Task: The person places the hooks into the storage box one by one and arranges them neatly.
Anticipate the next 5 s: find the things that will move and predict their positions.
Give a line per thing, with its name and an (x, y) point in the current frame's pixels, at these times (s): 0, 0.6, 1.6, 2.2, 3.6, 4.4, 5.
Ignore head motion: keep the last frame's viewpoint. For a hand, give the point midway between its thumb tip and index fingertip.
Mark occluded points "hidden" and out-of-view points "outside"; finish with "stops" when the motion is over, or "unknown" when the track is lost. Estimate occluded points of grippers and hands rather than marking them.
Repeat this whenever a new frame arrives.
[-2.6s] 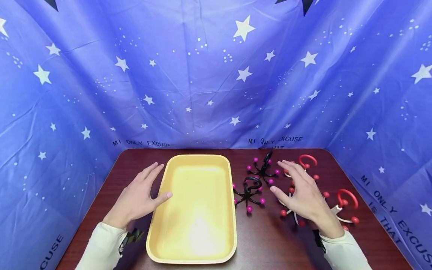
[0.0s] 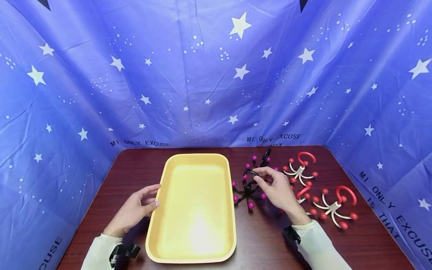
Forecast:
black hook with pink ball tips: (248, 190) (251, 180) (234, 171) (213, 168) (186, 169) stops
right hand: (257, 175) (260, 166) (241, 153) (217, 149) (186, 154) (185, 158) (189, 151)

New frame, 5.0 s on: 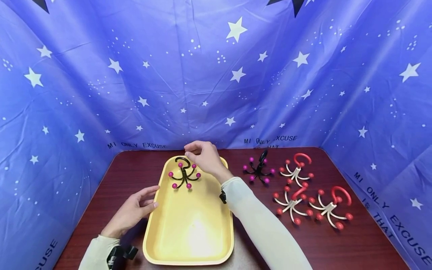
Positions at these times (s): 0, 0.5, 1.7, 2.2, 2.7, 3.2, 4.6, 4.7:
right hand: (187, 152) (200, 149) (269, 158) (292, 170) (303, 183) (304, 185) stops

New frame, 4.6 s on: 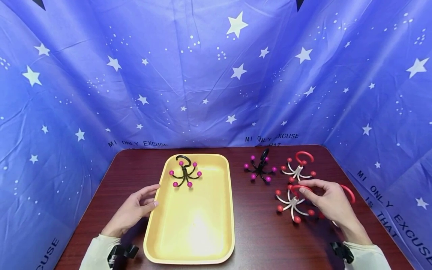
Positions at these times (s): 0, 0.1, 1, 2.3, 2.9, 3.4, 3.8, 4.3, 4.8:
white and red hook: (294, 201) (294, 201) (289, 188) (250, 167) (233, 164) (221, 163) (213, 165) (211, 167) (210, 169)
right hand: (303, 187) (303, 187) (299, 172) (257, 148) (236, 144) (223, 145) (215, 147) (211, 151) (210, 152)

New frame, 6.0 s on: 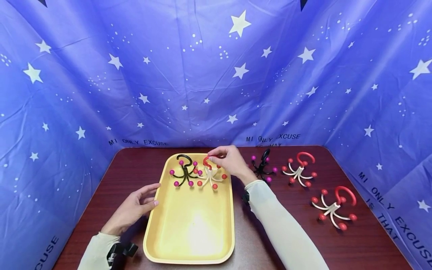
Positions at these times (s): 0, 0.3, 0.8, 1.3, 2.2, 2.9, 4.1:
right hand: (210, 158) (210, 159) (212, 156) (222, 151) (250, 145) (272, 142) (269, 150)

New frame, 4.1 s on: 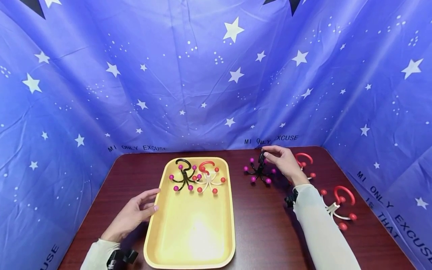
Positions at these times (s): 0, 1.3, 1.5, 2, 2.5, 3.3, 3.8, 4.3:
black hook with pink ball tips: (260, 169) (256, 164) (256, 163) (255, 160) (251, 160) (235, 168) (223, 173) (211, 179)
right hand: (267, 152) (266, 150) (267, 148) (267, 143) (263, 141) (244, 150) (231, 156) (216, 162)

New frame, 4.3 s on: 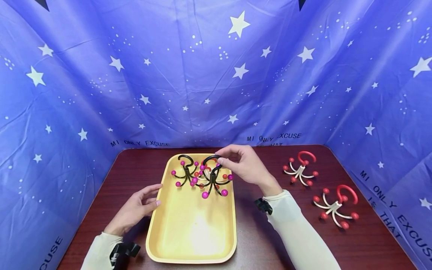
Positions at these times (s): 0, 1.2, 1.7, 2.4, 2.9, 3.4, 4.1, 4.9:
black hook with pink ball tips: (213, 176) (187, 189) (181, 195) stops
right hand: (219, 159) (190, 175) (180, 179) (178, 185) (180, 178) (186, 172) (211, 163) (250, 153)

